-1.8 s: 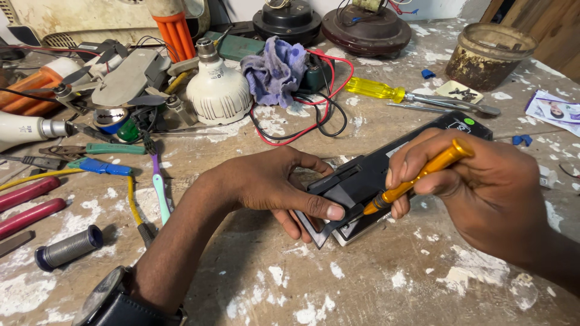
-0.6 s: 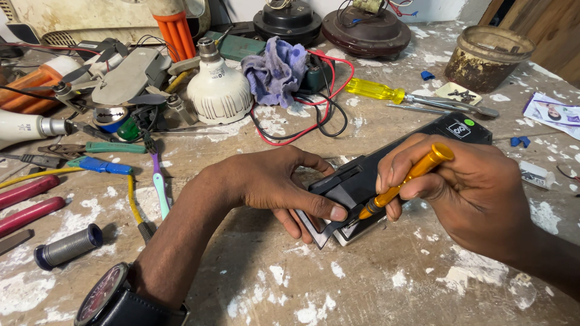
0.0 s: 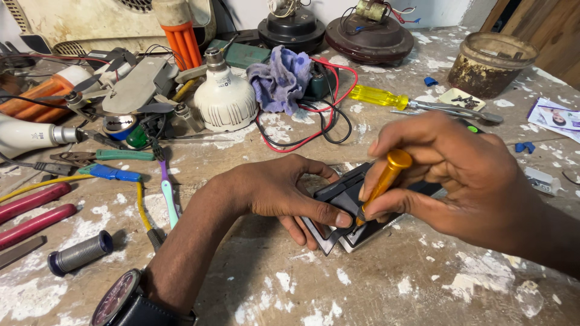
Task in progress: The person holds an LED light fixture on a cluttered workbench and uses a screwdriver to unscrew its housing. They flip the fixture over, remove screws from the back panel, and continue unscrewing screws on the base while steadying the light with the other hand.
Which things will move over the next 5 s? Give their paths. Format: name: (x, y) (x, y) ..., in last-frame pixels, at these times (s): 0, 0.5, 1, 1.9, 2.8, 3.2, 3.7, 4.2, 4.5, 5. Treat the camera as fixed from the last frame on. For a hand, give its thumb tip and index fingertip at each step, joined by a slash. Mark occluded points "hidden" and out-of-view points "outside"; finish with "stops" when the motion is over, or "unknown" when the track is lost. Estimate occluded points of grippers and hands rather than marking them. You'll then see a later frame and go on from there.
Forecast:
black LED light fixture: (361, 192) (406, 182) (393, 197) (410, 183) (411, 179) (408, 182) (405, 187) (407, 185) (410, 184) (388, 217)
orange precision screwdriver: (382, 187) (383, 193) (379, 198) (384, 190) (386, 187) (387, 186) (390, 193) (381, 190) (388, 190) (382, 194)
left hand: (342, 221)/(333, 190) (345, 219)/(338, 194) (347, 221)/(339, 196) (344, 222)/(338, 189) (347, 221)/(332, 186) (346, 222)/(330, 186) (346, 222)/(335, 188) (350, 226)/(342, 197) (347, 224)/(334, 189) (344, 224)/(346, 197)
right hand: (383, 208)/(379, 156) (383, 215)/(373, 169) (391, 206)/(366, 176) (379, 205)/(362, 170) (382, 201)/(370, 162) (386, 197)/(375, 165) (387, 207)/(368, 182) (382, 198)/(362, 168) (391, 194)/(374, 173) (378, 209)/(358, 176)

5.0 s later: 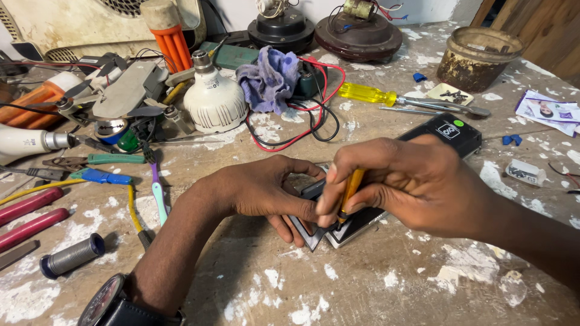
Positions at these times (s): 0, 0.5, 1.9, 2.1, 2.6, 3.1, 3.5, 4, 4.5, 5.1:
black LED light fixture: (367, 210) (389, 192) (370, 217) (395, 184) (394, 197) (398, 189) (401, 196) (378, 212) (411, 158) (388, 183)
orange precision screwdriver: (352, 187) (349, 189) (362, 190) (362, 189) (355, 192) (365, 188) (366, 189) (372, 186) (365, 198) (409, 155)
left hand: (322, 217)/(329, 192) (325, 219)/(324, 191) (329, 223)/(331, 193) (331, 223)/(328, 194) (329, 216)/(332, 200) (333, 222)/(332, 191) (334, 221)/(331, 190) (329, 222)/(327, 199) (328, 221)/(330, 192) (341, 223)/(337, 194)
right hand: (349, 201)/(328, 169) (351, 213)/(328, 168) (359, 201)/(336, 174) (363, 202)/(348, 170) (353, 212)/(326, 170) (359, 210)/(345, 167) (359, 214)/(347, 155) (377, 190)/(354, 188) (387, 196)/(346, 175) (399, 134)/(374, 116)

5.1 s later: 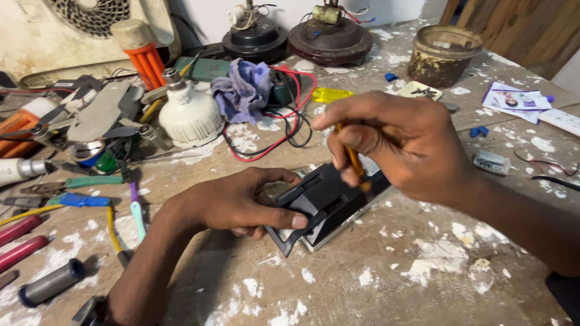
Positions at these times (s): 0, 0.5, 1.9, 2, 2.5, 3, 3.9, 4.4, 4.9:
black LED light fixture: (349, 184) (355, 172) (357, 171) (358, 171) (355, 169) (353, 171) (364, 171) (366, 177) (343, 191)
orange precision screwdriver: (353, 158) (430, 133) hidden hidden hidden hidden (482, 99) (459, 107) (399, 134)
tiny screw: hidden hidden (468, 166) (468, 166) (468, 166) (468, 165) (458, 133) hidden hidden
left hand: (303, 226)/(306, 198) (316, 214)/(291, 165) (360, 217)/(338, 219) (362, 221)/(341, 220) (363, 224)/(341, 220) (362, 227)/(341, 222) (368, 208)/(350, 193) (367, 216)/(340, 151) (359, 193)/(345, 160)
right hand: (341, 139)/(318, 124) (427, 155)/(420, 147) (493, 160)/(491, 147) (493, 160)/(492, 148) (481, 161)/(492, 152) (481, 161)/(494, 153) (478, 133)/(481, 130) (437, 132)/(440, 131) (374, 147)/(374, 154)

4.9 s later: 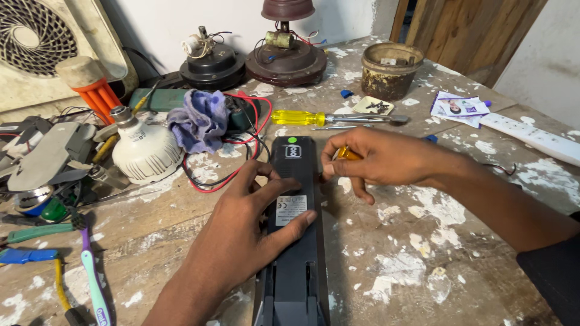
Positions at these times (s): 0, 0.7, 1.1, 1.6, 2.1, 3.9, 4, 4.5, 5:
black LED light fixture: (293, 220) (327, 215) (316, 240) (232, 200) (228, 204) (227, 202) (227, 202) (226, 201) (230, 198)
orange precision screwdriver: (345, 155) (338, 158) (333, 167) (358, 134) (347, 160) (352, 170) (352, 170) (348, 111) (339, 129)
left hand: (308, 221)/(294, 187) (312, 258)/(314, 218) (318, 288)/(315, 198) (249, 230)/(227, 176) (289, 229)/(297, 187) (296, 218)/(304, 174) (295, 219)/(304, 175) (296, 218)/(304, 175) (298, 214)/(311, 172)
right hand: (322, 171)/(326, 175) (318, 174)/(321, 180) (316, 183)/(312, 183) (334, 163)/(326, 154) (342, 171)/(319, 172) (343, 169)/(319, 166) (344, 170)/(319, 166) (337, 131)/(321, 136) (336, 124)/(331, 128)

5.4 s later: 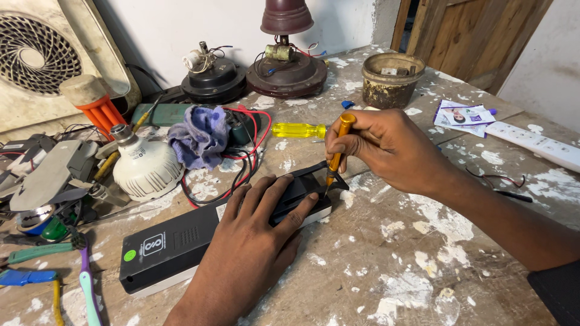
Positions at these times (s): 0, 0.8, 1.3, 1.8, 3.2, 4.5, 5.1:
orange precision screwdriver: (338, 151) (337, 153) (334, 154) (325, 158) (322, 157) (324, 161) (319, 164)
right hand: (334, 147)/(328, 150) (333, 150)/(329, 152) (330, 163)/(322, 145) (335, 156)/(299, 136) (320, 161)/(300, 125) (326, 162)/(298, 143) (319, 160)/(301, 133)

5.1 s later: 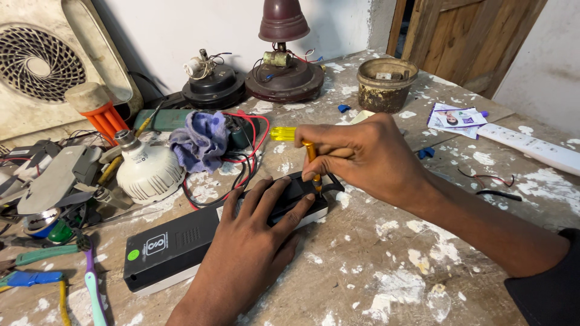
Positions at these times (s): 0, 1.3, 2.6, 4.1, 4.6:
right hand: (314, 161)/(296, 135) (322, 150)/(304, 121) (313, 154)/(303, 122) (309, 162)/(291, 135) (317, 161)/(303, 136)

